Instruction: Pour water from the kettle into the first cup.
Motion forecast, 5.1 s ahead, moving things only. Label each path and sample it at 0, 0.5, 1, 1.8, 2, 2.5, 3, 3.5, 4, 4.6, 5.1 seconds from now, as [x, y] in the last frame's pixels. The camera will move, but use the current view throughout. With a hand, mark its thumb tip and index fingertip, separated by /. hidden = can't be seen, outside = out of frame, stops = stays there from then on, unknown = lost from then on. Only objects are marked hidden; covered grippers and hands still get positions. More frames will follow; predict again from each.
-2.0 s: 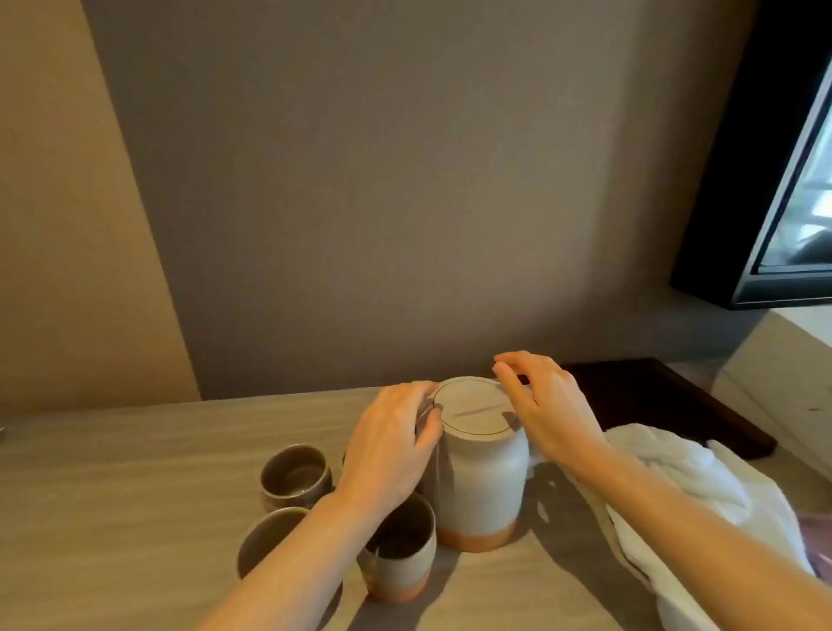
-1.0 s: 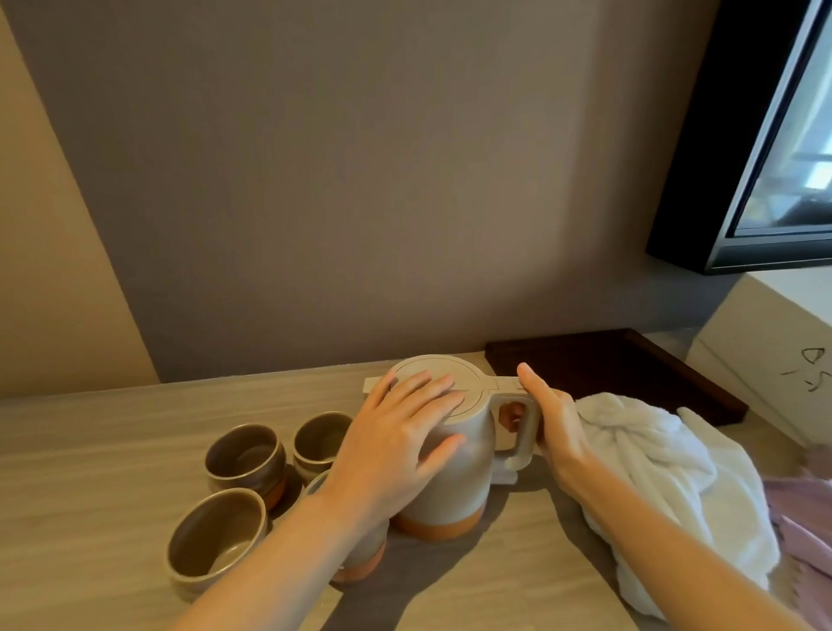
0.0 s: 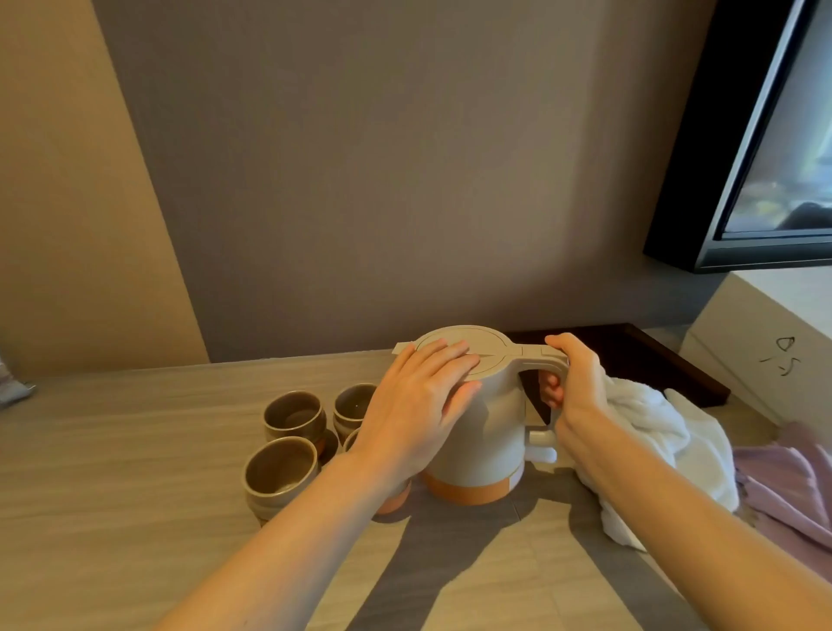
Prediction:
beige kettle with orange base: [474, 418] [487, 440] [501, 459] [508, 459] [505, 462] [510, 472] [510, 489] [517, 508] [515, 508] stops
ceramic cup with orange base: [377, 471] [377, 471] [379, 468] [387, 464] [376, 447] [364, 420] [371, 435] [377, 462] [372, 476] [368, 484] [366, 487]
left hand: [474, 381]/[476, 348] [373, 406]/[373, 371] [424, 486]/[357, 444] [431, 470]/[361, 423] [422, 462]/[351, 400] [414, 464]/[364, 372] [411, 483]/[371, 388] [420, 508]/[373, 413] [421, 518]/[365, 429] [418, 523]/[358, 440] [415, 523]/[354, 442]
right hand: [547, 340]/[542, 361] [582, 340]/[576, 369] [596, 355]/[588, 382] [603, 354]/[595, 380] [603, 353]/[592, 382] [594, 352]/[583, 380] [582, 366]/[572, 391] [578, 380]/[574, 413] [559, 377]/[554, 402] [553, 377]/[549, 402] [547, 376]/[543, 406]

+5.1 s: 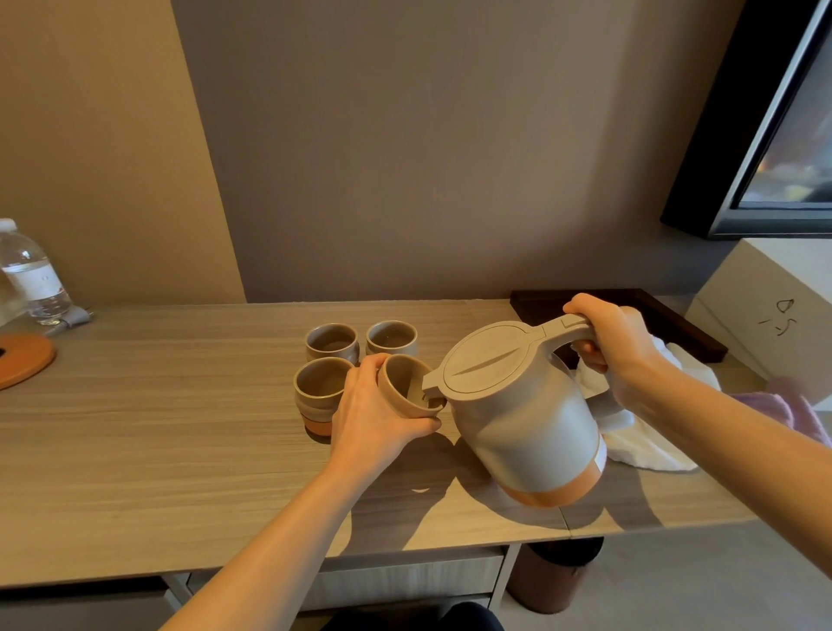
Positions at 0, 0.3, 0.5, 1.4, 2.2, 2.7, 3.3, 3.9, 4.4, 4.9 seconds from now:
ceramic cup with orange base: [403, 392] [402, 394] [402, 396] [401, 403] [401, 412] [400, 414] [399, 417] [399, 419] [401, 418] [417, 407]
left hand: [444, 420]/[394, 355] [443, 421]/[391, 358] [444, 422]/[390, 359] [442, 423]/[386, 366] [441, 428]/[382, 375] [440, 428]/[380, 375] [440, 429]/[379, 377] [441, 430]/[380, 379] [443, 430]/[383, 378] [458, 418]/[396, 366]
right hand: [564, 302]/[558, 328] [559, 302]/[555, 326] [558, 301]/[552, 327] [552, 299]/[549, 323] [544, 298]/[542, 321] [542, 297]/[541, 319] [540, 297]/[537, 320] [540, 297]/[537, 323] [547, 296]/[544, 321] [588, 310]/[580, 334]

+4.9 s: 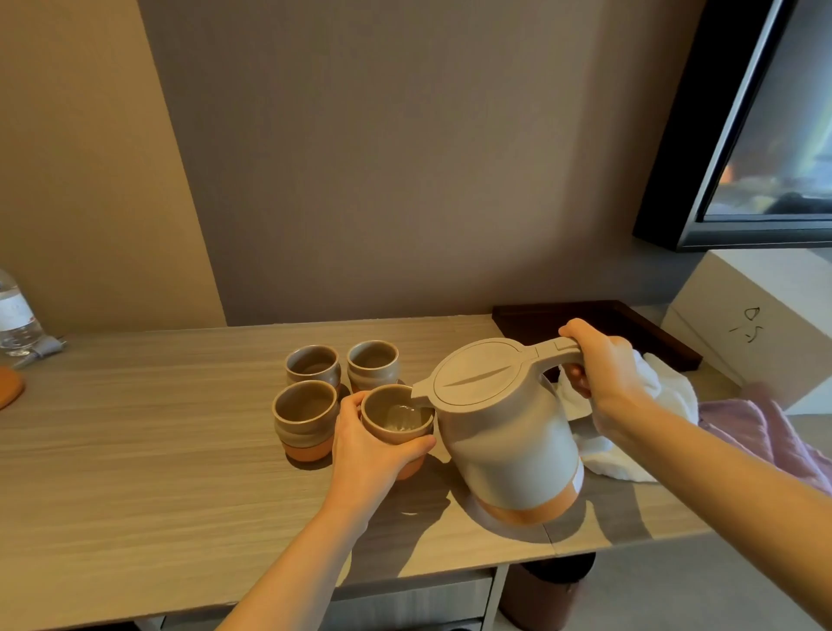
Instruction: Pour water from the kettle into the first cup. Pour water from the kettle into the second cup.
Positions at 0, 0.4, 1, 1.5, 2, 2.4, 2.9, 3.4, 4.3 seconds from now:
beige kettle with orange base: [504, 431] [507, 425] [502, 417] [501, 417] [501, 422] [495, 428] [492, 429] [489, 431] [504, 461]
ceramic cup with orange base: [398, 428] [405, 415] [383, 406] [383, 407] [383, 408] [379, 403] stops
ceramic cup with orange base: [306, 420] [306, 420] [306, 420] [306, 420] [306, 420] [306, 420] [306, 419] [305, 423] [362, 435]
left hand: [439, 437]/[376, 387] [442, 421]/[379, 377] [417, 408]/[355, 379] [416, 405]/[350, 380] [415, 430]/[347, 384] [339, 428]/[317, 394] [342, 430]/[266, 393] [343, 431]/[285, 400] [397, 477]/[362, 394]
right hand: [561, 325]/[555, 349] [574, 335]/[568, 357] [577, 335]/[568, 355] [573, 336]/[565, 356] [569, 341]/[559, 363] [566, 340]/[561, 365] [561, 340]/[557, 362] [557, 341]/[554, 362] [570, 356]/[568, 384]

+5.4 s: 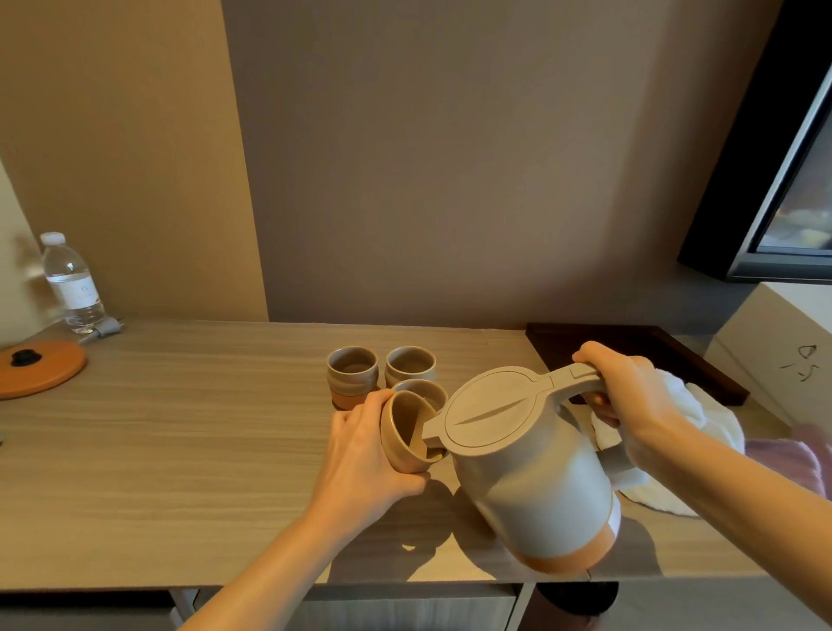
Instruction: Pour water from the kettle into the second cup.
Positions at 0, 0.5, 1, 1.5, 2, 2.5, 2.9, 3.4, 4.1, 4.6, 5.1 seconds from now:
beige kettle with orange base: [528, 468] [524, 466] [521, 466] [515, 467] [514, 466] [512, 465] [511, 465] [510, 465] [505, 466] stops
ceramic cup with orange base: [403, 436] [396, 444] [392, 449] [390, 456] [389, 460] [389, 463] [389, 465] [389, 469] [384, 476] stops
left hand: [437, 478]/[406, 396] [435, 486]/[392, 404] [433, 485]/[387, 407] [435, 493]/[383, 415] [433, 495]/[386, 422] [432, 495]/[386, 424] [433, 498]/[384, 426] [434, 497]/[382, 429] [430, 506]/[377, 438] stops
right hand: [572, 352]/[571, 382] [554, 348]/[552, 378] [549, 344]/[547, 375] [542, 345]/[540, 376] [537, 345]/[536, 378] [534, 343]/[536, 376] [532, 344]/[533, 378] [531, 343]/[533, 377] [518, 343]/[528, 380] [512, 341]/[524, 379] [511, 341]/[525, 379]

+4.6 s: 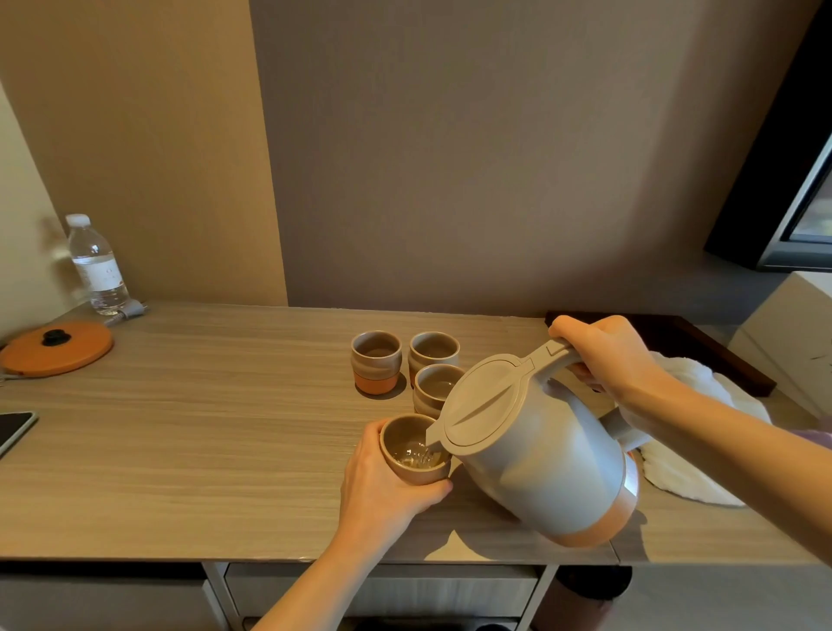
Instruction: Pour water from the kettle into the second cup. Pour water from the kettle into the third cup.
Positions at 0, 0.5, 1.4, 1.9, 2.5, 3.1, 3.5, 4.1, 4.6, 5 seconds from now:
beige kettle with orange base: [538, 450] [537, 450] [542, 450] [564, 449] [570, 442] [561, 431] stops
ceramic cup with orange base: [415, 459] [414, 460] [417, 459] [437, 445] [389, 410] [381, 400] stops
left hand: [459, 489]/[405, 422] [460, 487]/[405, 423] [464, 489]/[406, 422] [482, 466]/[422, 406] [429, 421]/[371, 378] [415, 413]/[364, 379] [418, 413]/[363, 378] [415, 383]/[357, 341] [446, 351]/[406, 316] [464, 358]/[427, 347]
right hand: [549, 326]/[562, 364] [548, 326]/[563, 364] [560, 330]/[566, 366] [618, 334]/[611, 365] [644, 347]/[637, 373] [638, 341]/[628, 365] [640, 340]/[627, 363] [644, 346]/[632, 370] stops

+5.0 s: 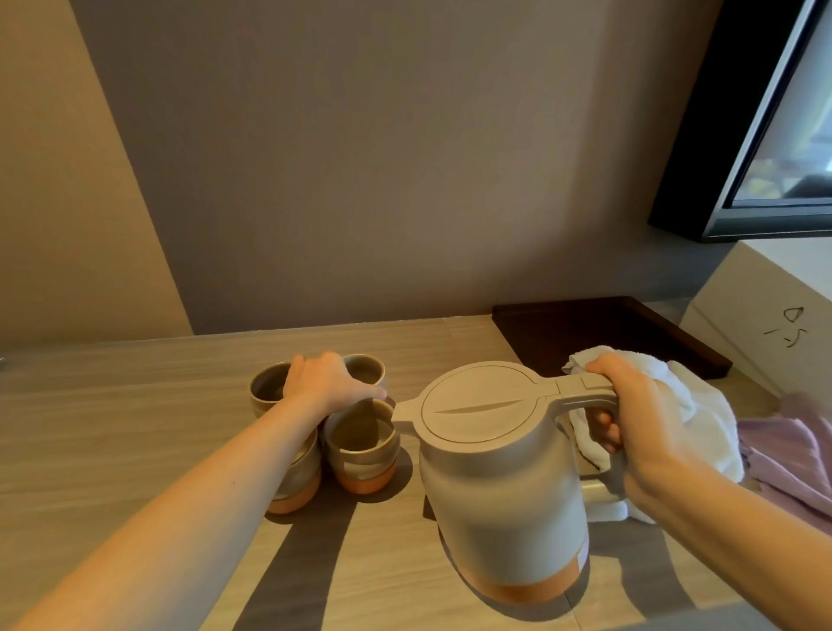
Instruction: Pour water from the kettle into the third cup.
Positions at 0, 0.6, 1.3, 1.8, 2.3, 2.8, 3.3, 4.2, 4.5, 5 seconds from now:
beige kettle with orange base: [502, 480] [506, 481] [499, 499] [513, 535] [503, 542] [489, 543] [482, 541] [475, 548] [476, 544] [478, 541]
ceramic cup with orange base: [359, 384] [354, 345] [294, 401] [309, 515] [314, 516] [311, 507] [310, 521] [312, 531] stops
left hand: [389, 385]/[347, 374] [386, 352]/[336, 315] [331, 400]/[271, 331] [359, 543]/[310, 458] [370, 569]/[326, 468] [366, 566]/[324, 458] [365, 579]/[322, 474] [367, 581]/[315, 480] [369, 583]/[312, 482] [374, 587]/[312, 490]
right hand: [587, 364]/[581, 396] [593, 365]/[588, 396] [582, 380]/[577, 411] [601, 395]/[593, 426] [572, 387]/[575, 429] [538, 377]/[540, 425] [498, 379]/[498, 419] [479, 375]/[501, 432] [478, 375]/[490, 427] [481, 371]/[496, 426]

